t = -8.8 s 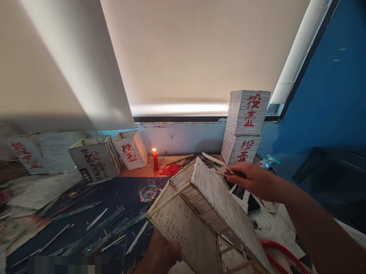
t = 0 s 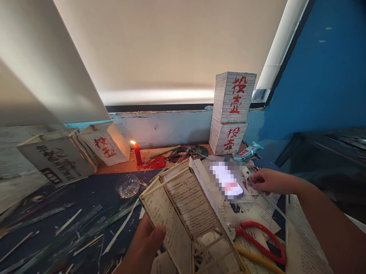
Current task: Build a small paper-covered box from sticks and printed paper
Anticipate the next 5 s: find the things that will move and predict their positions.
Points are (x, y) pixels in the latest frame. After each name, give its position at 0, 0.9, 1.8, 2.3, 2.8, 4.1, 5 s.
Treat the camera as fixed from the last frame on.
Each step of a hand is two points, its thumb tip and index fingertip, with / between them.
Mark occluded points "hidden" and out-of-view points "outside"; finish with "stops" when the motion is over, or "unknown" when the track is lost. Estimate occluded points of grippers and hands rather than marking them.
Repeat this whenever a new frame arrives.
paper-covered stick box frame: (189, 221) (189, 219) (189, 220) (188, 221) (188, 221) (187, 230) (188, 222)
paper scrap with bold marks: (248, 181) (250, 181) (249, 183) (249, 183) (249, 182) (237, 180) (237, 180)
left hand: (161, 219)/(166, 190) (162, 219)/(165, 189) (163, 220)/(166, 189) (161, 222)/(168, 191) (162, 219)/(168, 190) (161, 228)/(173, 189) (180, 219)/(176, 211)
right hand: (251, 189)/(258, 191) (250, 178)/(251, 177) (248, 183)/(246, 180) unknown

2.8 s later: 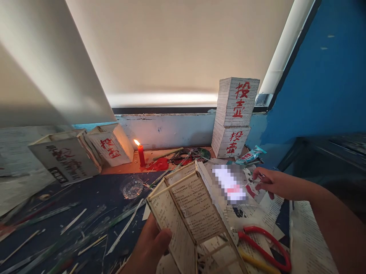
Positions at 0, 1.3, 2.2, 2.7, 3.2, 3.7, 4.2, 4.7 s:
paper-covered stick box frame: (194, 222) (194, 231) (196, 224) (196, 224) (196, 224) (196, 224) (196, 224) (196, 219)
small metal craft blade: hidden hidden hidden (202, 228) (222, 197) (200, 244) (214, 186) (216, 206)
left hand: (168, 220)/(172, 192) (168, 229)/(177, 191) (184, 221)/(180, 212) (190, 234)/(192, 248) (166, 207)/(161, 224) (186, 259)/(189, 240) (159, 213)/(153, 241) (177, 206)/(170, 190)

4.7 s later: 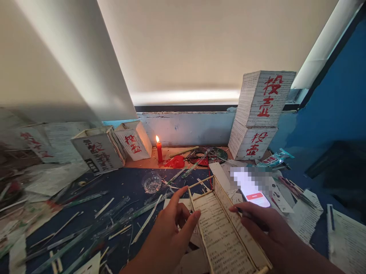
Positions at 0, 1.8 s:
paper-covered stick box frame: (224, 228) (211, 225)
left hand: (199, 208)/(189, 190) (183, 196)/(183, 187)
right hand: (240, 220)/(229, 211) (244, 225)/(246, 223)

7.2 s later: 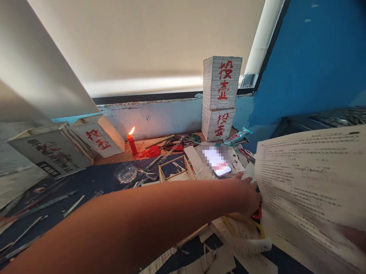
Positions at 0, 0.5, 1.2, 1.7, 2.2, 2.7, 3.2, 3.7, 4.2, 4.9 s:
large printed paper sheet: hidden hidden (181, 213) (186, 208) (185, 202) (176, 201) (156, 221) (154, 223) (146, 222) (143, 238)
small metal craft blade: hidden hidden hidden hidden hidden hidden hidden hidden (207, 169) (188, 132)
left hand: (251, 214)/(263, 197) (256, 169)/(267, 160) (144, 176)/(136, 159) (195, 213)/(184, 170) (188, 209)/(177, 169) (159, 164)/(159, 155) (162, 167)/(162, 166) (163, 167)/(160, 165) (151, 158)/(153, 159) (150, 177)/(147, 191)

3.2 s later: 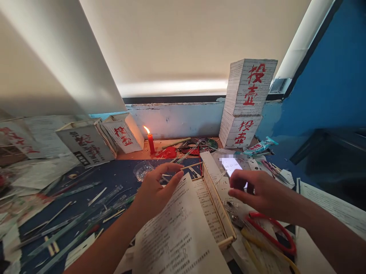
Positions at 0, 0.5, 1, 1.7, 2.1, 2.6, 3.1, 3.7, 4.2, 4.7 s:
large printed paper sheet: (174, 232) (171, 233) (165, 232) (160, 248) (166, 243) (169, 236) (171, 237) (167, 238) (161, 242) (155, 245)
small metal craft blade: hidden hidden (230, 182) (213, 138) (174, 133) (154, 132) stops
left hand: (184, 172)/(182, 171) (183, 173)/(179, 170) (174, 162)/(174, 163) (171, 182)/(165, 195) (172, 186)/(172, 175) (176, 189)/(177, 173) (176, 190)/(176, 173) (175, 191)/(175, 173) (175, 189)/(170, 198) unknown
right hand: (229, 196)/(234, 198) (239, 210)/(241, 211) (230, 181)/(228, 188) (218, 149)/(213, 138) (173, 135)/(175, 134) (156, 136)/(157, 132) stops

